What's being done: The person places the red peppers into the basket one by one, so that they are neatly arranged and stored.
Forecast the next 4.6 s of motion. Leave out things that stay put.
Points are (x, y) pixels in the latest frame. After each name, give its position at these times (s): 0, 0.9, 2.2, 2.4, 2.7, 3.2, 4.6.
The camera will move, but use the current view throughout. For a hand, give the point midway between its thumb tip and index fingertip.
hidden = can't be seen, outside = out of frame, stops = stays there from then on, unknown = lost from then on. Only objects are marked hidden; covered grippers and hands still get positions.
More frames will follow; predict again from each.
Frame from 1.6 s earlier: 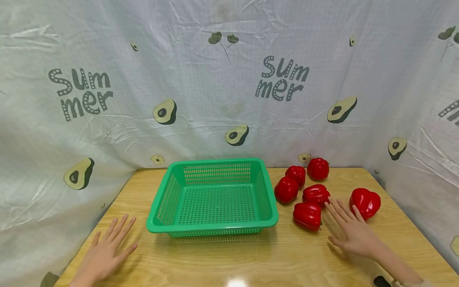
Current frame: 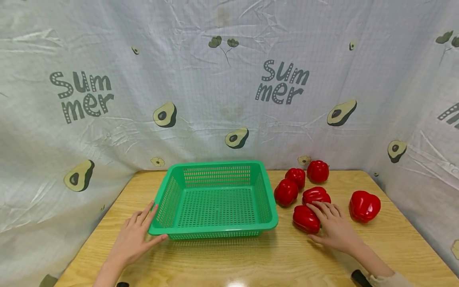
red bell pepper: (306, 219) (306, 220) (292, 197) (286, 192) (274, 185) (255, 178) (247, 182)
right hand: (304, 220) (301, 219) (283, 195) (277, 190) (265, 184) (246, 177) (238, 182)

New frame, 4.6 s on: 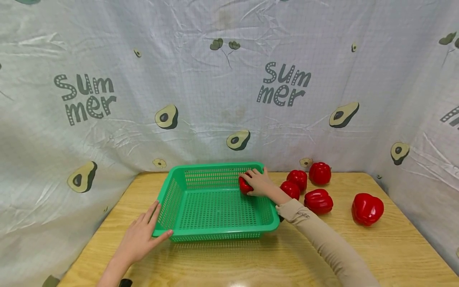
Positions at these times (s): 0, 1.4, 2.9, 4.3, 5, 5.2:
red bell pepper: (289, 192) (289, 192) (288, 196) (289, 203) stops
right hand: (239, 184) (256, 191) (280, 197) (283, 204) (281, 202) (280, 199)

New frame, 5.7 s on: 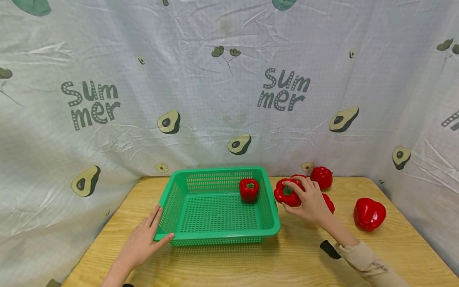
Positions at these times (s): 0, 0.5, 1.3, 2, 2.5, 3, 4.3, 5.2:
red bell pepper: (288, 193) (274, 186) (259, 193) (252, 200) (251, 201) stops
right hand: (280, 193) (269, 189) (253, 194) (242, 201) (243, 203) (242, 206) (260, 200) (300, 201)

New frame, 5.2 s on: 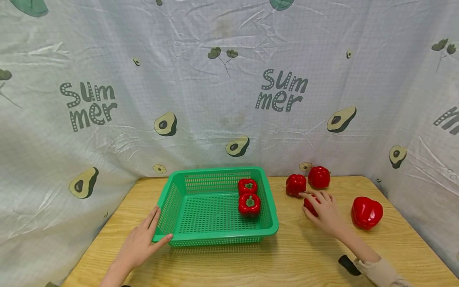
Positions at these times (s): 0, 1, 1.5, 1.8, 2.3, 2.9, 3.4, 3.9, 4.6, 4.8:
red bell pepper: (316, 205) (316, 205) (315, 206) (314, 207) (313, 209) (307, 209) (298, 210) (289, 208) (283, 194) (275, 191)
right hand: (298, 202) (310, 201) (310, 204) (310, 205) (307, 208) (299, 210) (289, 211) (279, 208) (269, 197) (261, 194)

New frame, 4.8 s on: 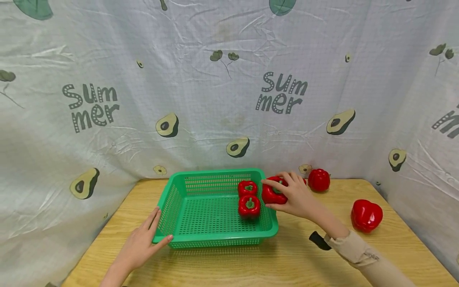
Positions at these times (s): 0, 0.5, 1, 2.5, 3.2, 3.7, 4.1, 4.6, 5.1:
red bell pepper: (275, 191) (255, 177) (233, 173) (228, 186) (227, 191) stops
right hand: (261, 195) (241, 180) (220, 174) (216, 186) (215, 194) (216, 195) (218, 193) (218, 192) (220, 184)

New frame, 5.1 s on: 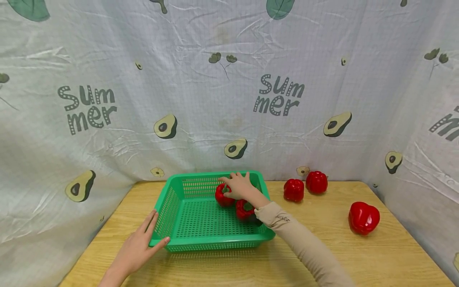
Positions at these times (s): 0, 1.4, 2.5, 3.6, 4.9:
right hand: (218, 187) (262, 187) (279, 188) (283, 186) (290, 196)

